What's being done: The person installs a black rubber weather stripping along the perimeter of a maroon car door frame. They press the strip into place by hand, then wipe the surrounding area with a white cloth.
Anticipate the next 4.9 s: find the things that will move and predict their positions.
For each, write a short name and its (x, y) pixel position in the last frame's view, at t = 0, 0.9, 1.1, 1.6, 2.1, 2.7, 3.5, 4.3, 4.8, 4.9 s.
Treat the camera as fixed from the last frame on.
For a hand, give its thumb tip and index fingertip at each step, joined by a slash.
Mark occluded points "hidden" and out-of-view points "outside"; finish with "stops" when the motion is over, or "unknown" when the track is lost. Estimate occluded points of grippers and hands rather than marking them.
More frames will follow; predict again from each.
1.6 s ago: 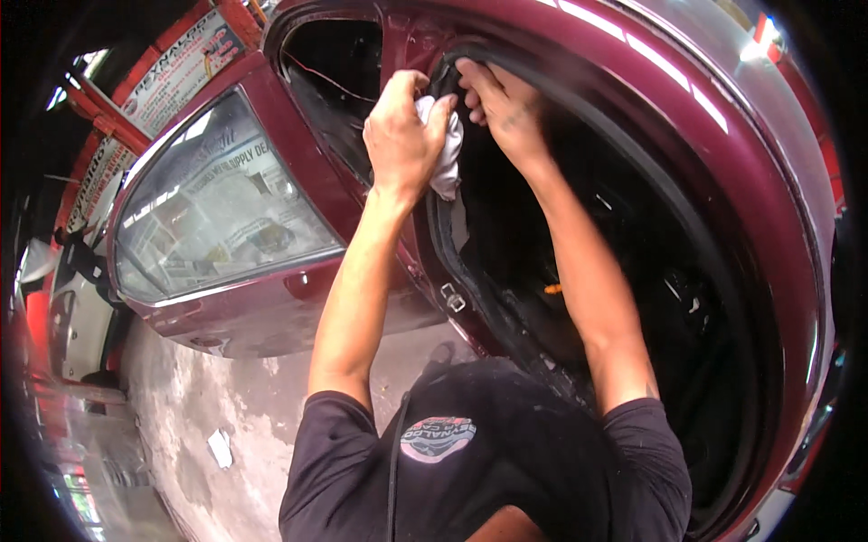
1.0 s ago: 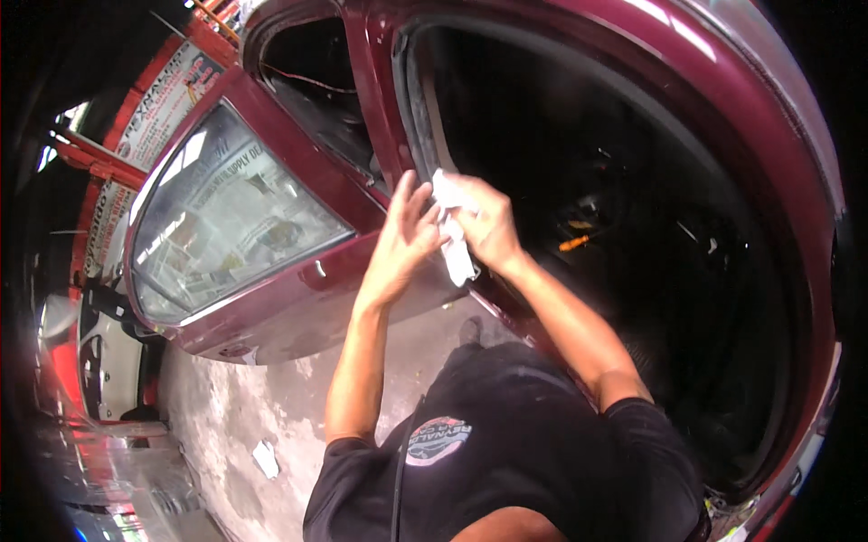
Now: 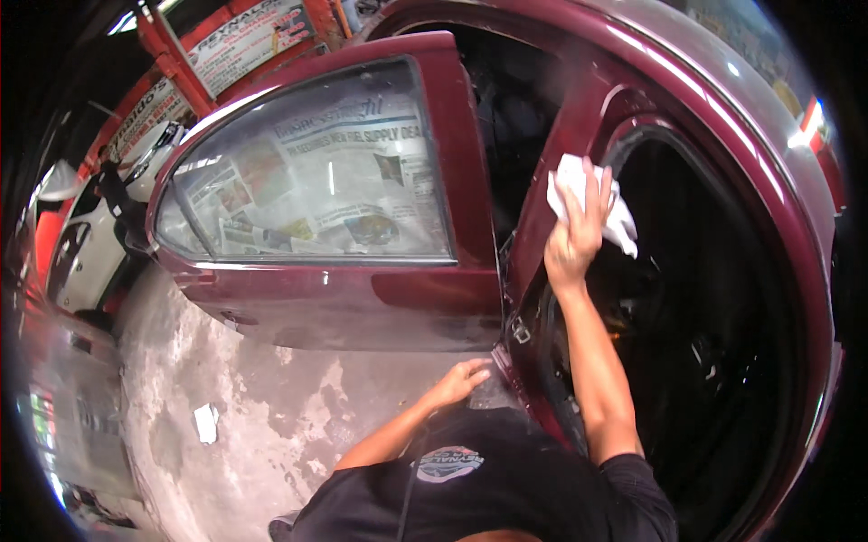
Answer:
white cloth: (591, 203) (328, 61) (206, 121) (403, 58) (492, 254) (488, 254) (510, 328) (508, 285) (507, 272) (504, 249)
left hand: (486, 367)/(489, 356) (359, 64)/(350, 43) (217, 117)/(215, 113) (437, 80)/(464, 65) (493, 287)/(502, 278) (486, 289)/(496, 279) (464, 370)/(479, 343) (399, 362)/(401, 363) (396, 368)/(398, 371) (395, 373)/(396, 377)
right hand: (571, 216)/(565, 182) (503, 151)/(496, 168) (511, 157)/(505, 160) (517, 193)/(509, 179) (590, 348)/(580, 337) (580, 379)/(577, 367) (511, 332)/(518, 322) (490, 275)/(499, 271) (489, 263)/(496, 255) (486, 250)/(493, 243)

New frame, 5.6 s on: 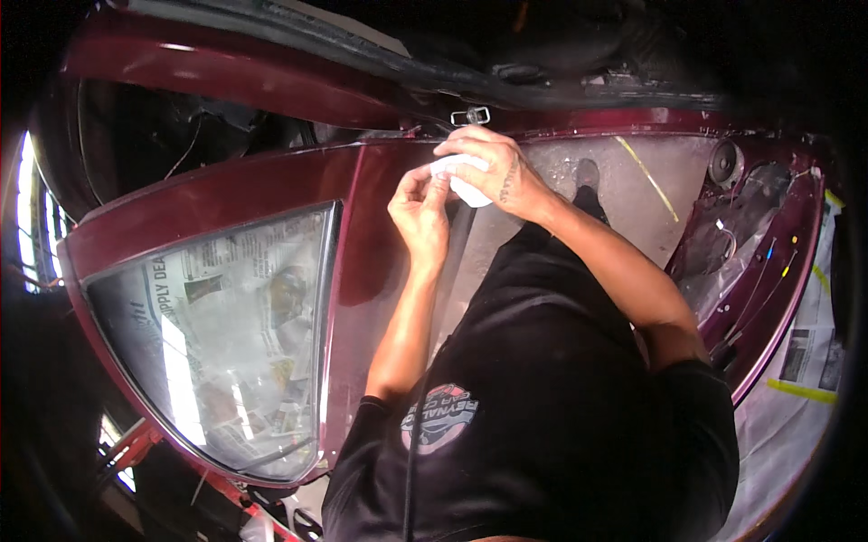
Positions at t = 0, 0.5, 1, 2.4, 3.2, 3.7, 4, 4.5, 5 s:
white cloth: (464, 179) (416, 153) (405, 149) (346, 166) (463, 160) (462, 156) (474, 162) (481, 160) (542, 210)
left hand: (442, 174)/(436, 164) (464, 253)/(464, 247) (464, 286)/(467, 281) (464, 306)/(466, 304) (454, 316)/(457, 314) (461, 313)/(464, 311) (471, 317)/(474, 315) (517, 316)/(513, 305) (514, 269)/(507, 255)
right hand: (452, 169)/(444, 154) (405, 148)/(397, 143) (381, 141)/(380, 142) (335, 156)/(314, 150) (456, 153)/(448, 146) (475, 162)/(478, 141) (467, 167)/(470, 146) (478, 171)/(482, 150) (552, 213)/(556, 212)

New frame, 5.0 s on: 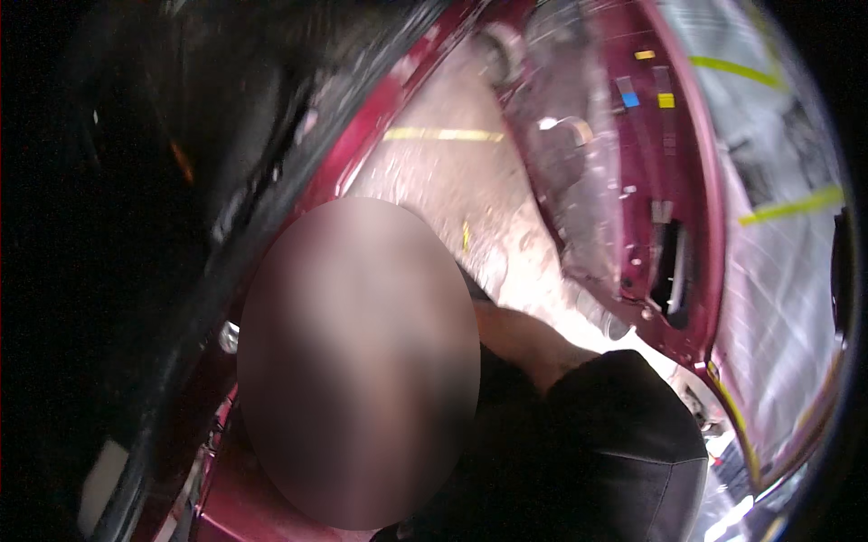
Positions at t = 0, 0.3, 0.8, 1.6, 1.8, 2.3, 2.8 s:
white cloth: (376, 313) (444, 311) hidden hidden hidden outside outside
left hand: (413, 358)/(397, 350) (438, 284)/(423, 262) unknown
right hand: (393, 275)/(396, 267) (447, 304)/(433, 291) unknown

